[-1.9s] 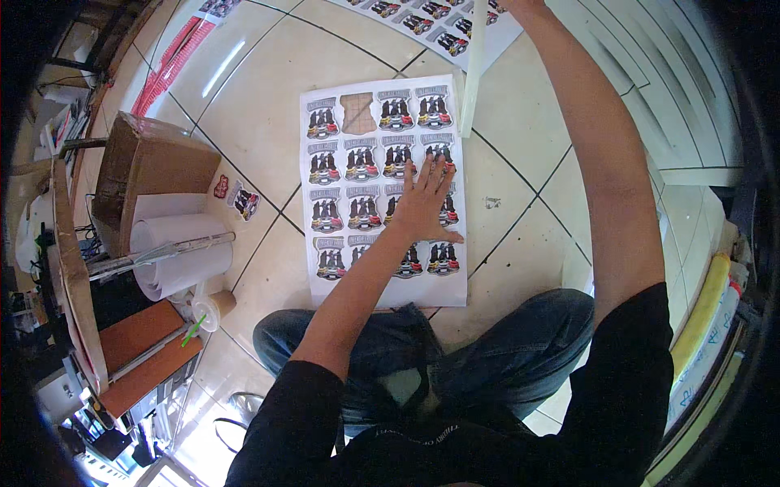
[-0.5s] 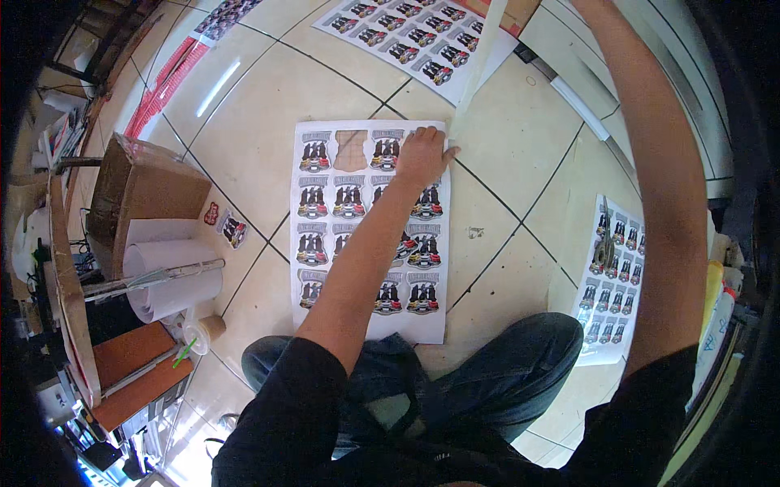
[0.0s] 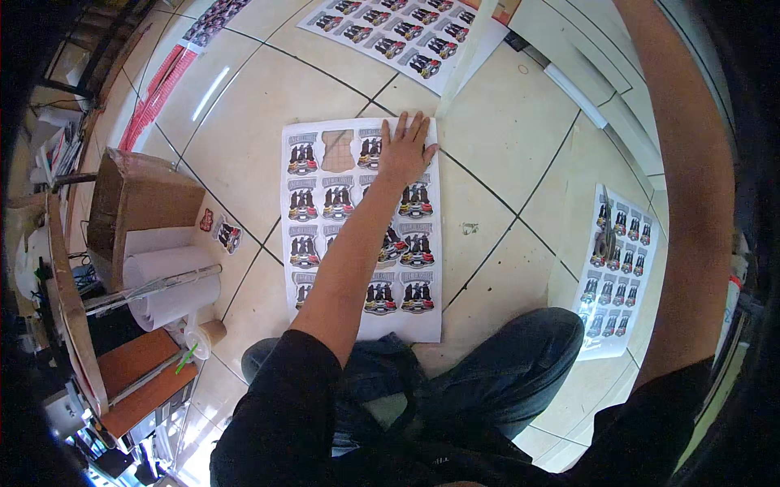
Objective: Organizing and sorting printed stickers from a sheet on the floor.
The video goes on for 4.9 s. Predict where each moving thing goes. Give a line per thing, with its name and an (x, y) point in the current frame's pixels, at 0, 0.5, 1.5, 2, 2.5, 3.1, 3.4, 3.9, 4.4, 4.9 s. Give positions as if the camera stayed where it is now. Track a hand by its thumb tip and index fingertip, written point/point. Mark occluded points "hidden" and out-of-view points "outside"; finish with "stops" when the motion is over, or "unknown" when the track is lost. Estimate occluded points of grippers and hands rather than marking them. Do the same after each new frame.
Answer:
long translucent tape strip: (468, 51) (483, 48) (544, 201) (500, 186) (511, 219) (509, 212) (510, 208) (509, 210) (510, 215) (503, 229)
left hand: (436, 146)/(425, 116) (445, 124)/(436, 108) (447, 101)/(441, 96) (380, 166)/(380, 165) (447, 317)/(448, 318) (469, 307)/(467, 314) (467, 307)/(464, 315) (467, 305)/(467, 311) (469, 299)/(467, 303) (472, 294)/(469, 298)
right hand: outside outside (612, 281)/(612, 273) (589, 208)/(588, 206) (552, 123)/(553, 120) (537, 114)/(540, 110) (538, 109)/(549, 109) (532, 129)/(550, 127) (511, 191)/(543, 170) (485, 245)/(529, 216)

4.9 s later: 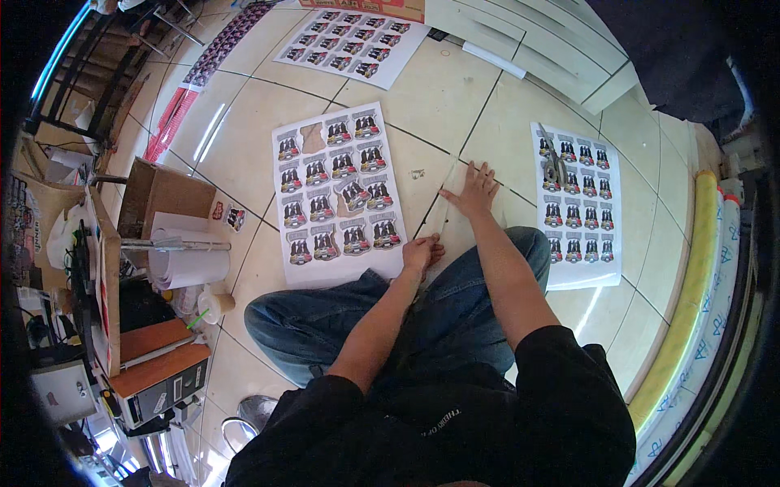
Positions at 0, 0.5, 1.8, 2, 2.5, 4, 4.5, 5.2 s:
die-cut car and figures sticker: (385, 231) (385, 231) (385, 231) (385, 231) (385, 231) (399, 222) (398, 225) (378, 185)
left hand: (438, 234)/(438, 241) (439, 239)/(439, 245) (318, 285)/(305, 276) (319, 279)/(304, 270) (317, 290)/(311, 281) (369, 216)/(365, 200) (387, 192)/(365, 166) (354, 180)/(357, 157)
right hand: (441, 192)/(474, 162) (432, 228)/(466, 192) (417, 241)/(428, 219) (419, 238)/(430, 219) (417, 234)/(427, 216) (409, 215)/(414, 216) (412, 229)/(418, 225) (386, 190)/(398, 184)

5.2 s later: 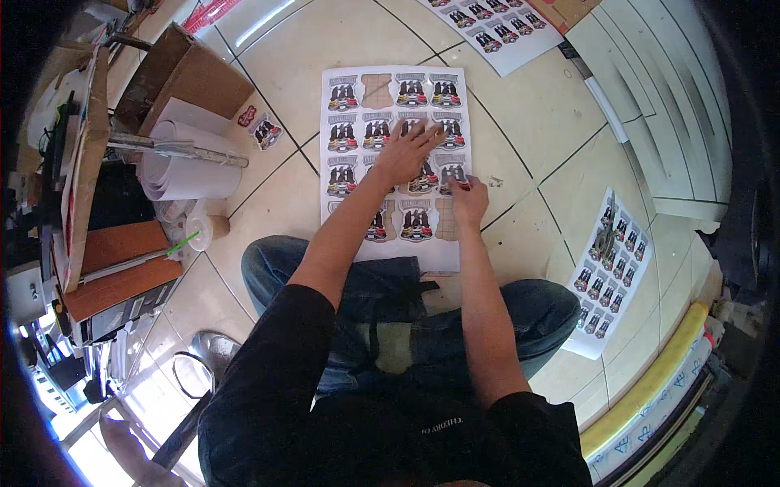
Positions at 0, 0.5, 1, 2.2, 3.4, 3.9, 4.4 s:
die-cut car and figures sticker: (453, 175) (448, 174) (448, 176) (473, 153) (455, 128) (450, 130) (443, 125)
die-cut car and figures sticker: hidden hidden hidden (473, 151) (454, 126) (449, 128) (443, 123)
left hand: (424, 152)/(440, 131) (425, 153)/(443, 134) (463, 145)/(470, 124) (445, 135)/(443, 110) (436, 115)/(439, 109) (428, 105)/(436, 102) (428, 109)/(436, 104)
right hand: (452, 179)/(464, 177) (449, 178)/(463, 172) (453, 182)/(457, 182) (481, 163)/(479, 161) (473, 134)/(471, 133) (458, 136)/(468, 134) (447, 133)/(457, 129)

